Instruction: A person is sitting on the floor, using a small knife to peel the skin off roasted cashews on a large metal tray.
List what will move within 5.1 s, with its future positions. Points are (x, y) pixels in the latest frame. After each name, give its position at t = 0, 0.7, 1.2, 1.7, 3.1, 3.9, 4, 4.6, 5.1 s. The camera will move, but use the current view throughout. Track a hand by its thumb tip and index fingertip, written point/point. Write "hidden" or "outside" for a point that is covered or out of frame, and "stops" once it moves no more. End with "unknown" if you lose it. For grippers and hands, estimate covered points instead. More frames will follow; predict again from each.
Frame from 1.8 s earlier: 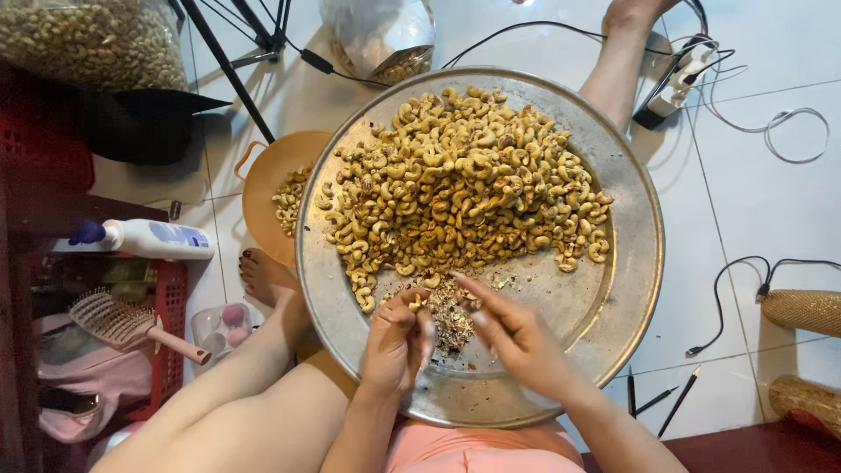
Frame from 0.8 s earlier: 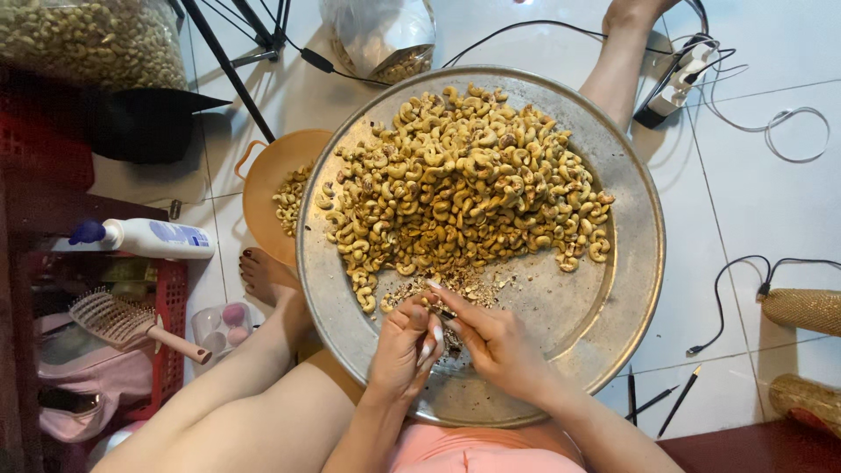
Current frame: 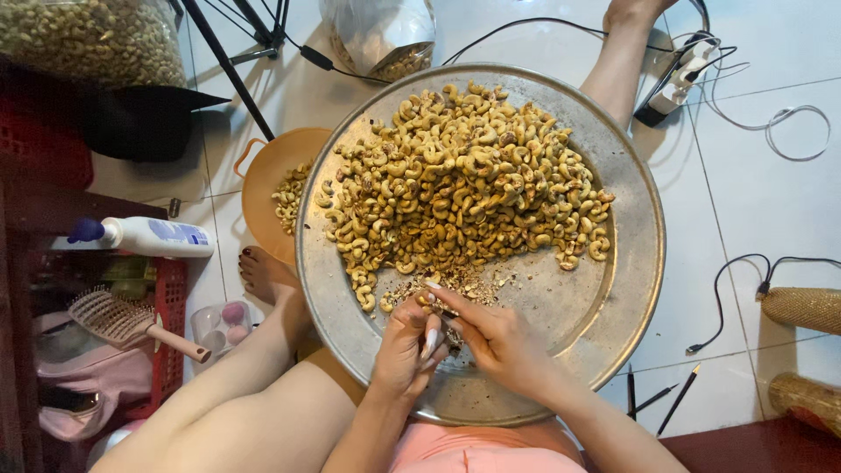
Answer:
small knife: (448, 313) (449, 317) (456, 313) hidden (445, 322) (453, 321) (454, 320) (457, 317) (470, 305)
left hand: (419, 300)/(442, 303) (423, 309)/(439, 300) (416, 307)/(438, 299) (420, 304)/(446, 305) (424, 312)/(427, 299) (430, 315)/(430, 305) (429, 317)/(435, 306) (426, 311)/(436, 322) (417, 299)/(430, 306)
right hand: (453, 327)/(433, 291) (456, 329)/(436, 289) (463, 323)/(443, 280) (468, 327)/(437, 296) (454, 332)/(468, 261) (460, 335)/(472, 293) (461, 330)/(444, 299) (460, 323)/(444, 303) (466, 316)/(456, 292)

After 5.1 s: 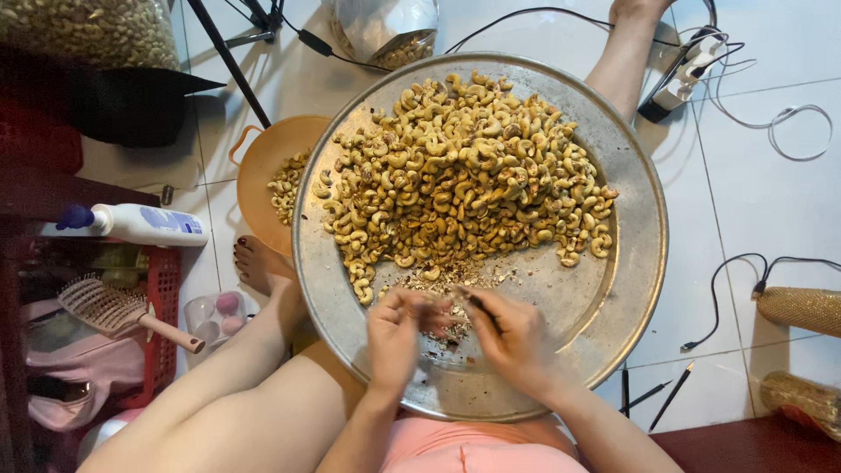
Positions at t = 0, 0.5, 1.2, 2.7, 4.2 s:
small knife: (473, 301) (501, 307) (493, 317) (448, 329) (448, 319)
left hand: (419, 294)/(432, 301) (437, 280)/(423, 265) (420, 273)/(417, 266) (433, 321)/(442, 305) (434, 326)/(435, 299)
right hand: (468, 312)/(458, 287) (476, 316)/(491, 326) (467, 325)/(466, 317) (449, 337)/(429, 284) (454, 333)/(439, 283)

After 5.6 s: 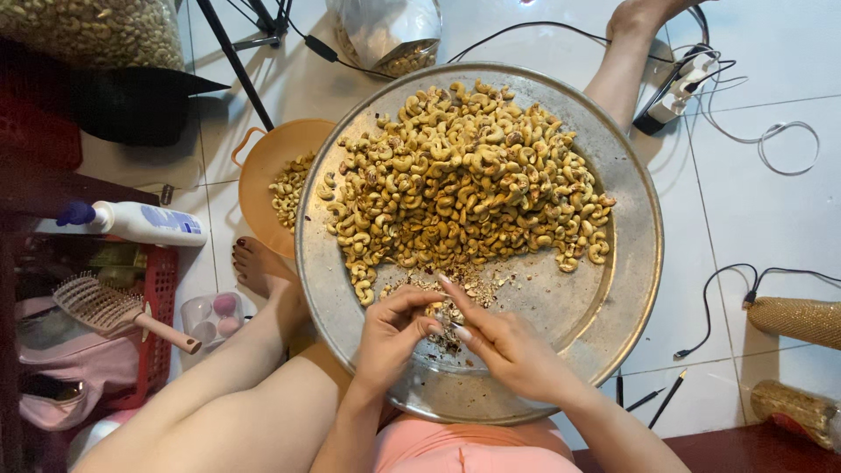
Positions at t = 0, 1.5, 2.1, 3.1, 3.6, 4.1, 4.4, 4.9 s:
left hand: (441, 319)/(443, 298) (420, 320)/(438, 296) (426, 320)/(444, 299) (442, 320)/(441, 294) (448, 321)/(441, 297) (448, 326)/(443, 305) (452, 329)/(444, 312) (455, 333)/(446, 308)

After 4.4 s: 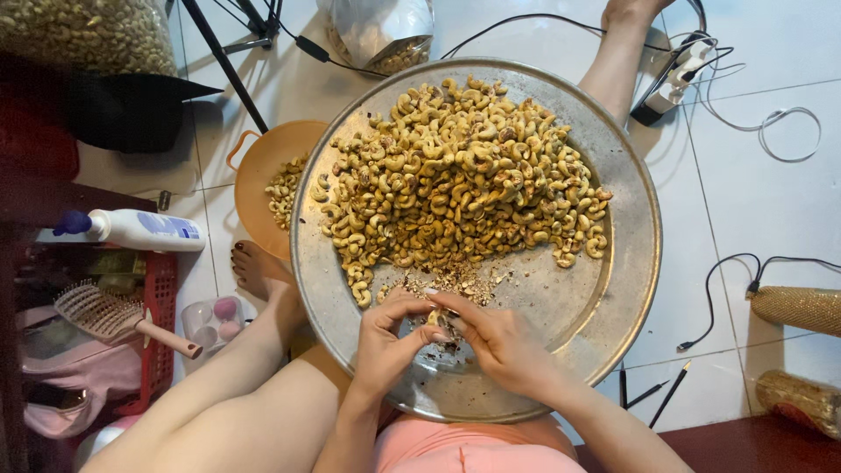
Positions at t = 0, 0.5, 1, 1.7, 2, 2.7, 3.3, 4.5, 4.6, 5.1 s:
small knife: (451, 322) (451, 320) (456, 322) (457, 314) (453, 322) (471, 308) (470, 310) (499, 285) (498, 284) (440, 327)
roasted cashew: hidden hidden hidden hidden hidden hidden (403, 298) (408, 272) (411, 292) (417, 313)
left hand: (446, 329)/(439, 313) (450, 333)/(440, 308) (438, 320)/(443, 309) (442, 324)/(445, 306) (437, 326)/(437, 296) (388, 306)/(373, 290) (398, 289)/(409, 286) (414, 276)/(411, 245) (420, 303)/(419, 276) (408, 322)/(434, 305)
right hand: (456, 326)/(432, 294) (458, 328)/(435, 294) (460, 334)/(439, 295) (463, 326)/(440, 290) (458, 332)/(445, 282) (469, 317)/(458, 271) (467, 320)/(452, 273) (503, 299)/(496, 247) (502, 298)/(493, 245) (442, 334)/(416, 286)

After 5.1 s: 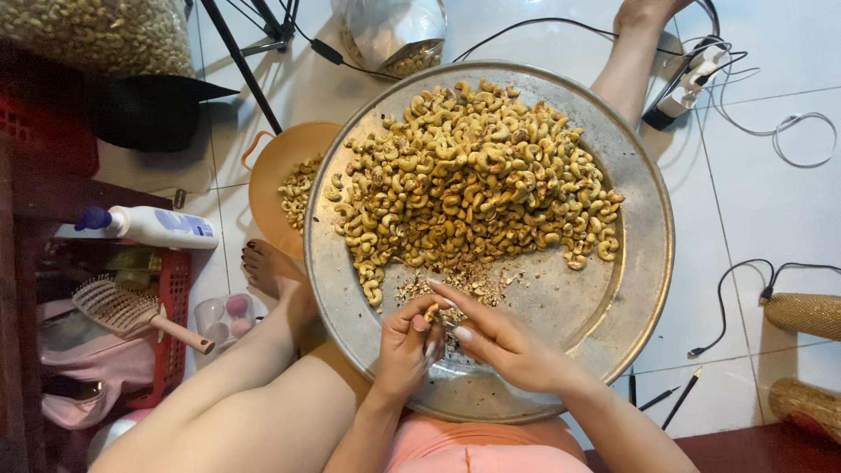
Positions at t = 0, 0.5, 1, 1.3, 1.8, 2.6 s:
roasted cashew: (431, 311) (431, 313) (438, 315) (435, 315) (411, 297) (426, 301)
left hand: (422, 319)/(447, 304) (424, 316)/(449, 300) (429, 324)/(455, 306) (430, 320)/(448, 298) (417, 299)/(420, 291) (418, 314)/(435, 290)
right hand: (457, 332)/(431, 284) (456, 325)/(448, 276) (457, 333)/(434, 292) (459, 328)/(447, 285) (467, 334)/(463, 278) (465, 326)/(458, 263)

